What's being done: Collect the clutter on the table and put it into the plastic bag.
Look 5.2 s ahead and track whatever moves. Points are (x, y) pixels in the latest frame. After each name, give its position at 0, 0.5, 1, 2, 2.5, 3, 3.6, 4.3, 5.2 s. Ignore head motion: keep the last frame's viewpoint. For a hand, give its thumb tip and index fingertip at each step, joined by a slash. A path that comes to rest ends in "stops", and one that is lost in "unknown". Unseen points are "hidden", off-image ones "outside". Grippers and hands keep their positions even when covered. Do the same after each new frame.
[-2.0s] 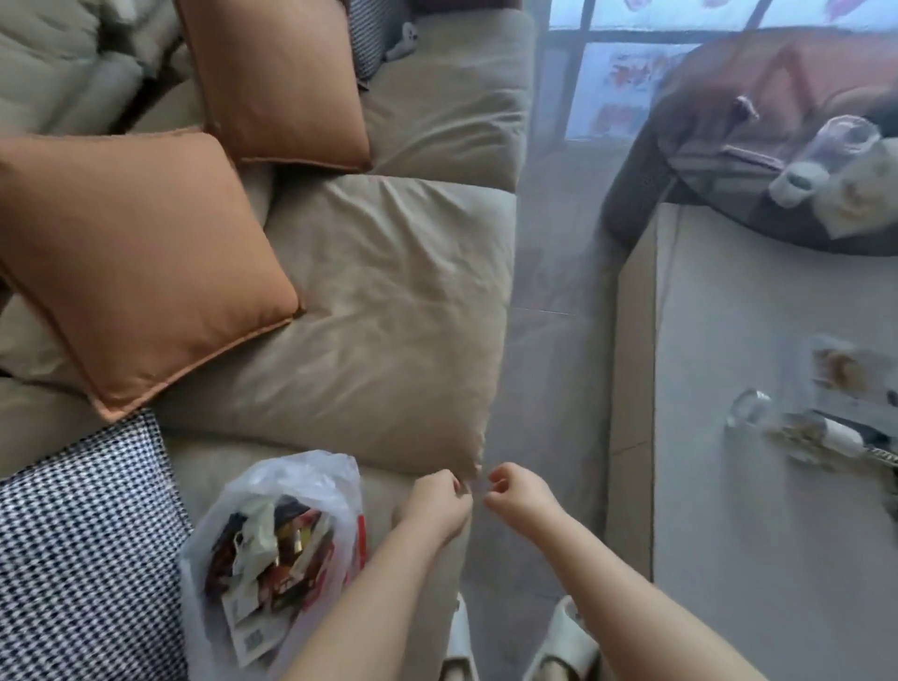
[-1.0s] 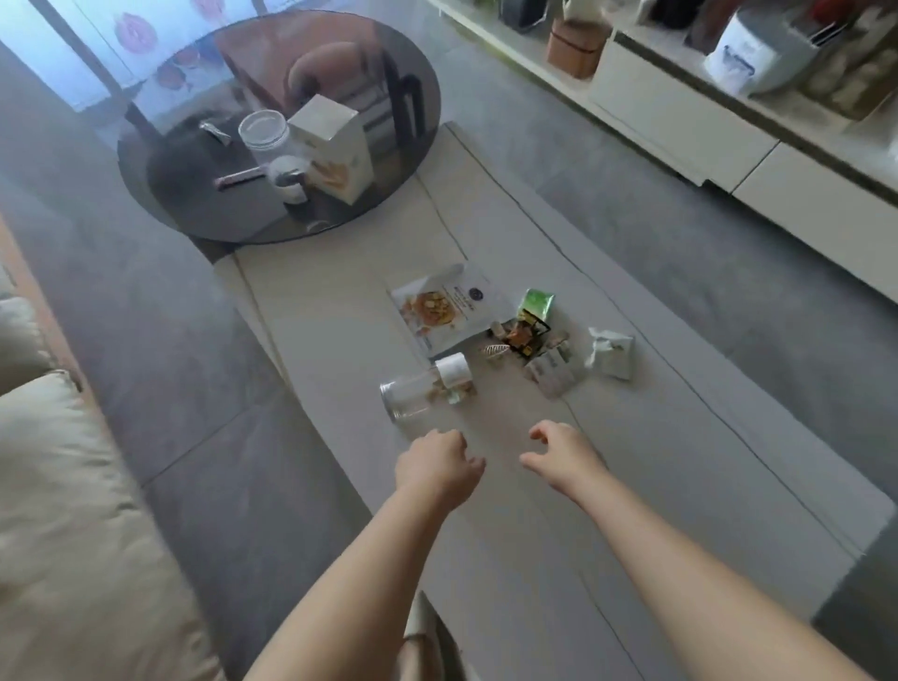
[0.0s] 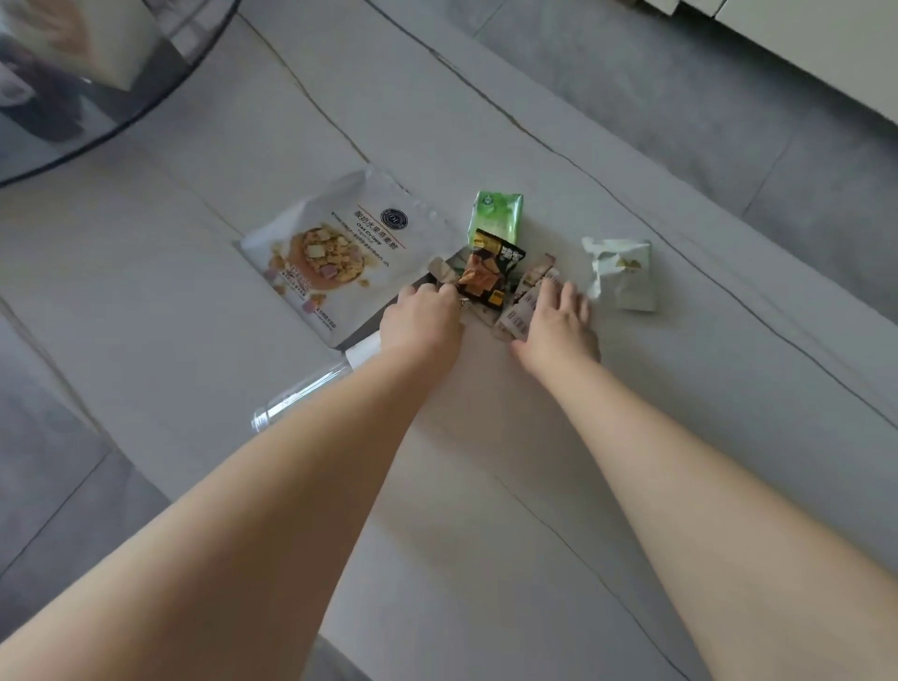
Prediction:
red snack packet with pale back: (523, 312) (544, 356) (478, 522) outside outside outside outside hidden hidden
beige hair claw clip: (474, 321) (492, 328) (354, 517) outside outside outside stops
left hand: (453, 312)/(443, 295) (496, 330)/(472, 338) (358, 544)/(326, 554) outside unknown
right hand: (510, 337)/(552, 278) (571, 376)/(553, 355) (483, 525)/(481, 500) outside unknown

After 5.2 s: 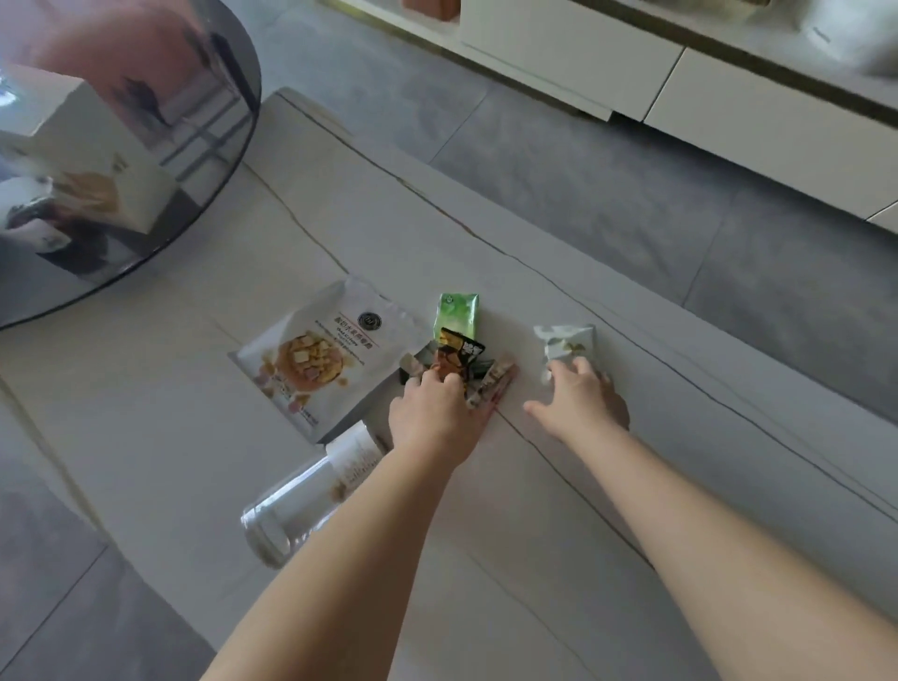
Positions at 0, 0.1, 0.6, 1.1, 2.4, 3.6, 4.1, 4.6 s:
small white snack packet: (567, 348) (565, 345) (552, 351) (550, 386) (464, 465) hidden hidden hidden
bunch of snack wrappers: (460, 364) (460, 358) (464, 364) (461, 405) (366, 502) hidden hidden hidden
left hand: (481, 398)/(453, 387) (479, 385)/(460, 360) (501, 388)/(478, 334) (481, 411)/(487, 387) (349, 511)/(339, 488) unknown
right hand: (527, 396)/(550, 367) (527, 385)/(552, 349) (532, 382)/(540, 343) (535, 414)/(533, 374) (474, 530)/(441, 460) unknown

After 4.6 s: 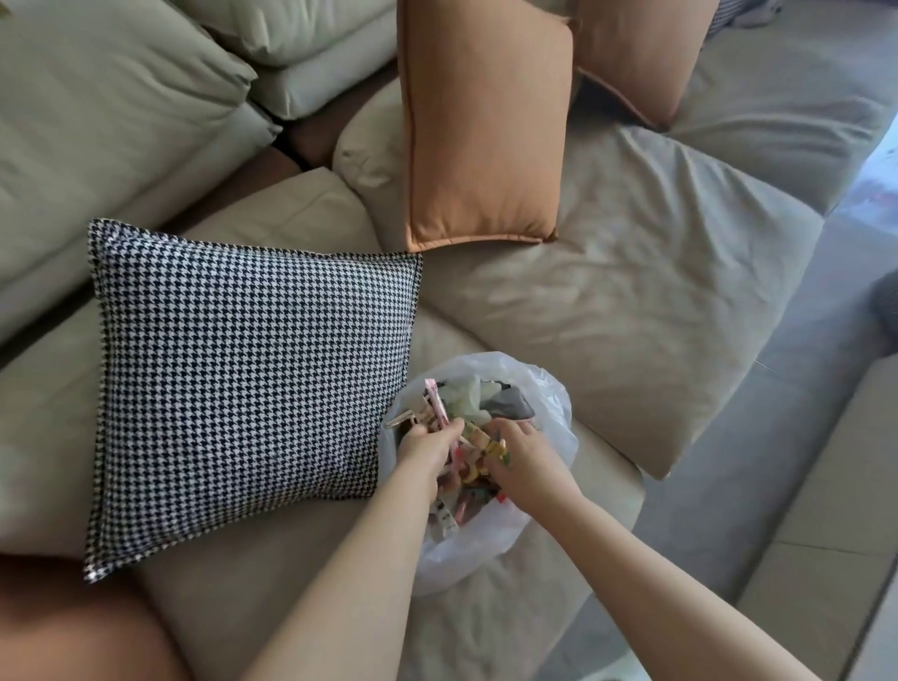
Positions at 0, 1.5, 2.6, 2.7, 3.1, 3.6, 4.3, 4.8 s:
left hand: (462, 419)/(451, 434) (881, 622)/(842, 584) outside outside outside outside outside outside
right hand: (482, 450)/(483, 422) outside outside outside outside outside outside outside

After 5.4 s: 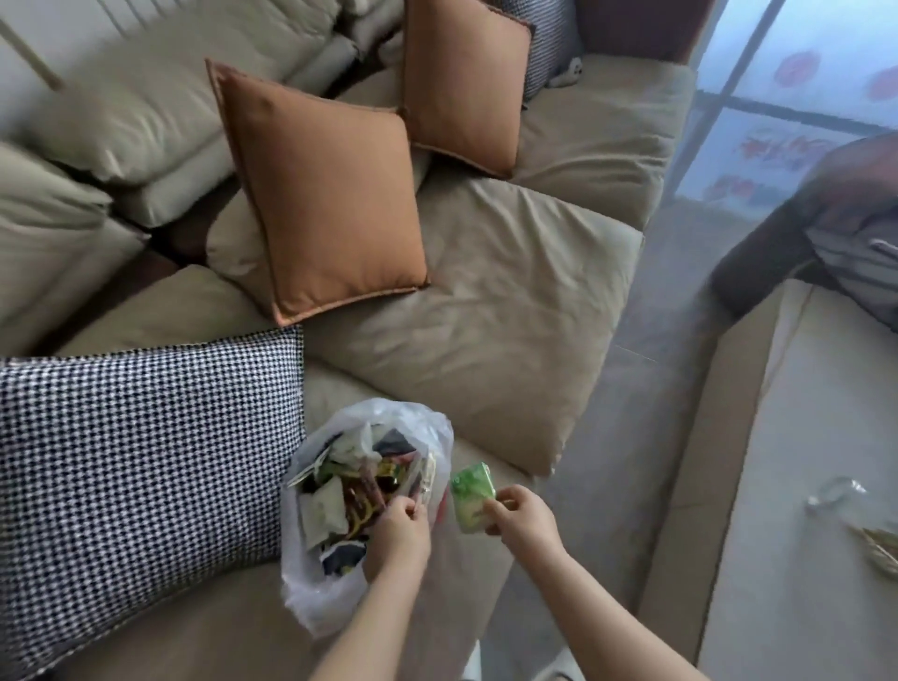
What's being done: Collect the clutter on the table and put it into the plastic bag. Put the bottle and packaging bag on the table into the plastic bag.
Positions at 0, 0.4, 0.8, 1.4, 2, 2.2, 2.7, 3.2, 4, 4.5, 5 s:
clear plastic jar with white label: (856, 517) (856, 517) (856, 517) (856, 517) (856, 517) (856, 517) (856, 517) (856, 517) (872, 530) (859, 553) (746, 607)
green tissue pack: (473, 497) (386, 489) (358, 498) stops
slim stick sachet: (425, 477) (324, 497) hidden hidden hidden hidden hidden hidden hidden hidden hidden
left hand: (416, 500)/(420, 512) (316, 511)/(320, 527) (320, 490)/(328, 501) (580, 421)/(564, 426) outside/(892, 368) outside outside outside outside outside (790, 633)/(790, 629)
right hand: (487, 504)/(485, 508) (385, 490)/(390, 496) (391, 481)/(398, 484) (636, 434)/(634, 437) outside outside outside outside (870, 488)/(852, 542) (868, 530)/(854, 591) (768, 636)/(735, 643)

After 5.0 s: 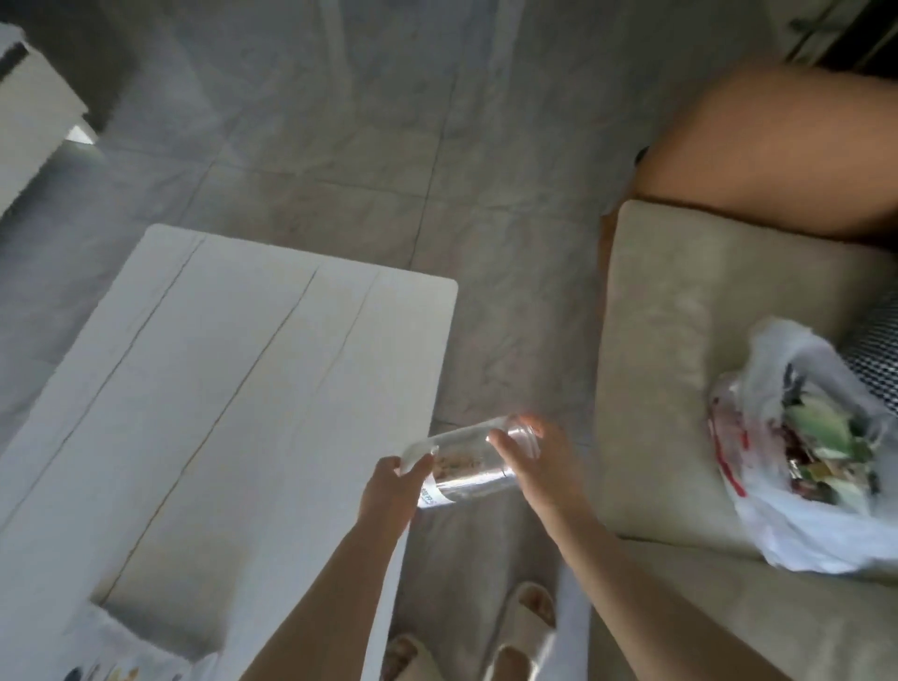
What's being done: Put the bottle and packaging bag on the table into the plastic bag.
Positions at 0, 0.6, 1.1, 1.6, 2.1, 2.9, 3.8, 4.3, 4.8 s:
white plastic bag: (807, 452) (807, 452) (807, 452) (757, 462) (754, 473) (774, 472) (710, 473) (758, 461) (737, 452)
clear plastic jar with white label: (470, 461) (800, 419) outside outside (862, 443) (863, 466) (881, 474) stops
left hand: (433, 451)/(407, 461) (743, 420)/(725, 424) (886, 429)/(856, 407) (837, 374)/(850, 354) (822, 362)/(868, 342) (885, 334)/(895, 342) (890, 404)/(881, 402) outside outside
right hand: (486, 433)/(504, 420) (844, 411)/(860, 390) outside outside (830, 441)/(868, 412) (828, 465)/(862, 430) outside outside outside

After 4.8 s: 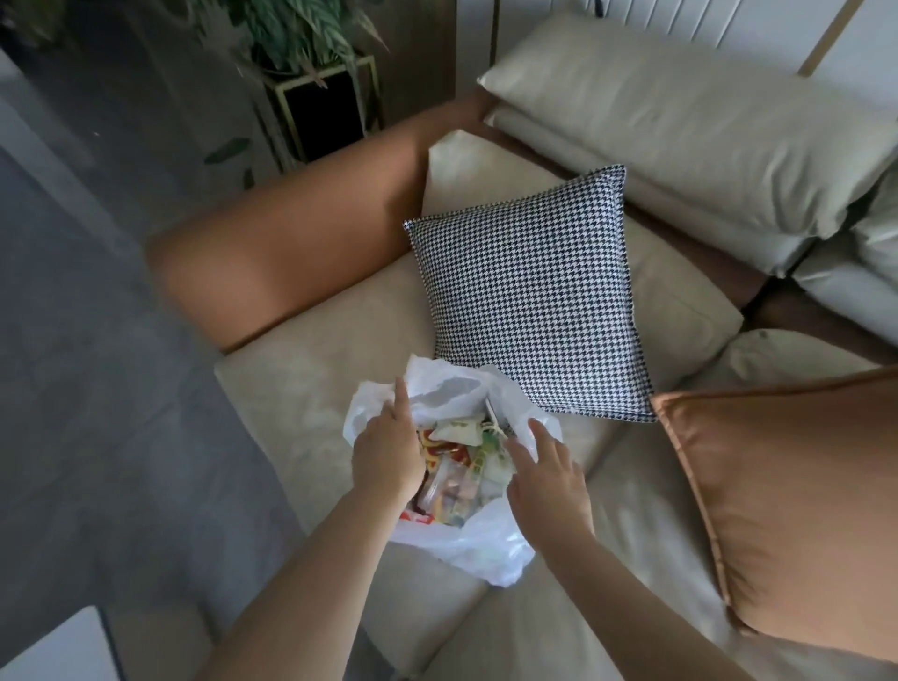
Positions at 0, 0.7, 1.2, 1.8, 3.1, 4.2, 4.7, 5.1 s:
white plastic bag: (456, 470) (452, 495) stops
white oatmeal pouch: hidden hidden outside outside outside outside (385, 439) (439, 396)
left hand: (409, 431)/(395, 370) (337, 654)/(323, 646) outside outside unknown
right hand: (516, 476)/(509, 431) (373, 630)/(369, 591) outside outside outside outside (444, 431)/(445, 412) (490, 374)/(489, 366)

